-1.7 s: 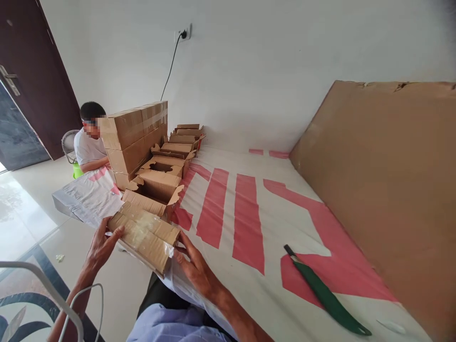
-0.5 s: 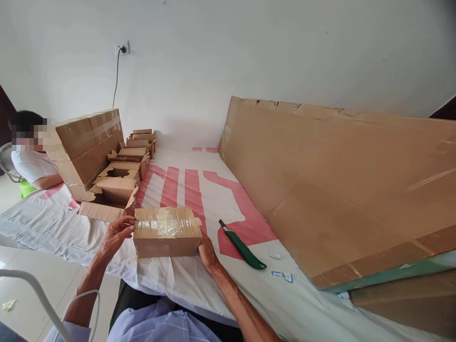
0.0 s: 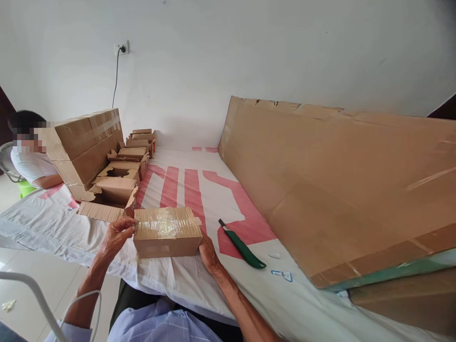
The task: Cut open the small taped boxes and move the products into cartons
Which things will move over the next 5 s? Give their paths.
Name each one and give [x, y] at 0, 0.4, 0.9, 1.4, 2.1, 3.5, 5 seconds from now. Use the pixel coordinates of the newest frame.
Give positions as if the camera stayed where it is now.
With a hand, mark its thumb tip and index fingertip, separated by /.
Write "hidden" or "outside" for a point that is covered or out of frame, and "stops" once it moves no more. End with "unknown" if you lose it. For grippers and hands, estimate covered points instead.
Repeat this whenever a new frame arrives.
green-handled knife: [242, 246] [242, 246] [242, 246] [242, 246] [242, 246] [237, 239] [184, 230]
left hand: [136, 228]/[136, 225] [138, 227]/[138, 227] [138, 225]/[140, 225] [140, 225]/[142, 223] [136, 224]/[137, 224] [139, 231]/[143, 222] [141, 239]/[148, 225]
right hand: [193, 229]/[184, 230] [193, 229]/[184, 232] [194, 229]/[185, 230] [204, 220]/[187, 224] [204, 221]/[193, 223] [220, 228]/[218, 226] [180, 230]/[174, 234]

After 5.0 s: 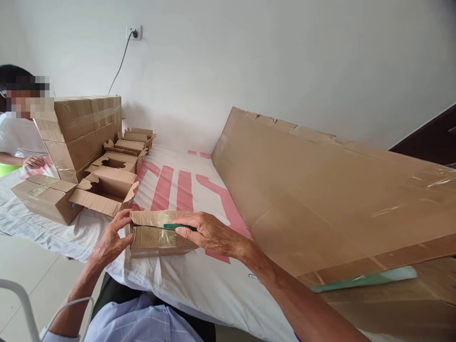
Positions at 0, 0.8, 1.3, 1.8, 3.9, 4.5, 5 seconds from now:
green-handled knife: [182, 228] [164, 216] [177, 211] [185, 212] hidden [238, 252] [238, 252]
left hand: [133, 233]/[142, 220] [134, 224]/[136, 213] [134, 222]/[137, 212] [134, 224]/[138, 214] [139, 244]/[135, 202] [143, 239]/[137, 203] [136, 226]/[139, 206]
right hand: [177, 228]/[170, 231] [162, 218]/[169, 218] [176, 212]/[178, 216] [186, 212]/[193, 218] unknown

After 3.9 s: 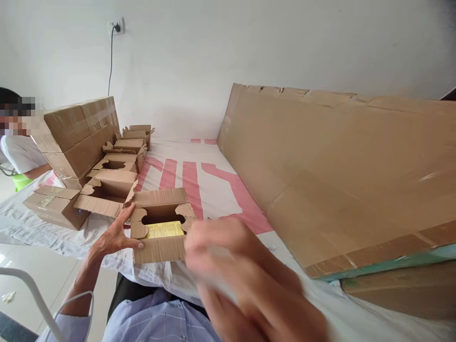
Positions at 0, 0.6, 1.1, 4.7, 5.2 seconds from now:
small taped cardboard box: [161, 226] [162, 228] [166, 230] [171, 231] [171, 231]
left hand: [144, 245]/[137, 202] [147, 239]/[138, 203] [139, 227]/[140, 206] unknown

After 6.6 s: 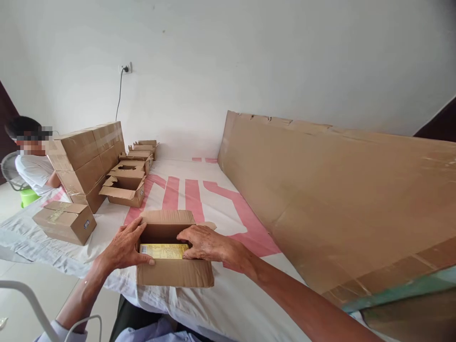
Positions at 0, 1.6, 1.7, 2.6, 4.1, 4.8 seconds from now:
yellow snack box: hidden [170, 223] [172, 224] [159, 204] [160, 190] [160, 190]
left hand: [155, 264]/[151, 223] [152, 217]/[149, 197] [158, 220]/[159, 206] [150, 216]/[150, 206] [151, 212]/[156, 194] [152, 212]/[158, 194]

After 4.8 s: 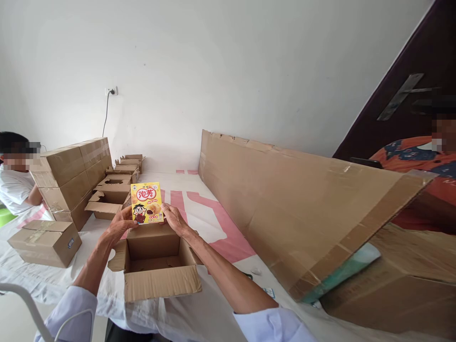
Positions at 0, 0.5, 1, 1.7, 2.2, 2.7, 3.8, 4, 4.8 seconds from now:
yellow snack box: [147, 203] [148, 200] [147, 202] [124, 197] [111, 223] [109, 224] [113, 232] [114, 227] [108, 219]
left hand: [139, 226]/[144, 207] [140, 217]/[143, 201] [140, 219]/[142, 204] [112, 199]/[114, 180] [97, 223]/[105, 215] [99, 226]/[102, 212] [112, 233]/[113, 224] [108, 226]/[109, 219] [118, 221]/[110, 215]
right hand: [159, 203]/[154, 211] [160, 199]/[153, 205] [158, 200]/[152, 205] [138, 201]/[132, 194] [134, 215]/[129, 208] [177, 223]/[172, 216] [176, 225]/[171, 219] [178, 225]/[174, 219] [182, 237]/[177, 233]

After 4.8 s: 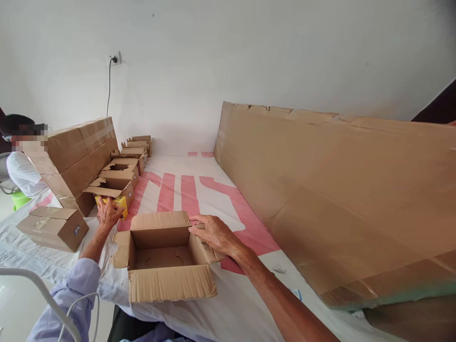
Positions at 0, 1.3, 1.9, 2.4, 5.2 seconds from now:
small taped cardboard box: [166, 255] [163, 255] [157, 253] [132, 243] [104, 204]
left hand: [123, 208]/[114, 202] [112, 207]/[111, 200] [84, 229]/[88, 228] [109, 256]/[110, 237] [113, 220]/[99, 213]
right hand: [192, 229]/[186, 224] [192, 230]/[197, 236] [183, 227]/[186, 235] [160, 222]/[163, 228] [215, 239]/[214, 244]

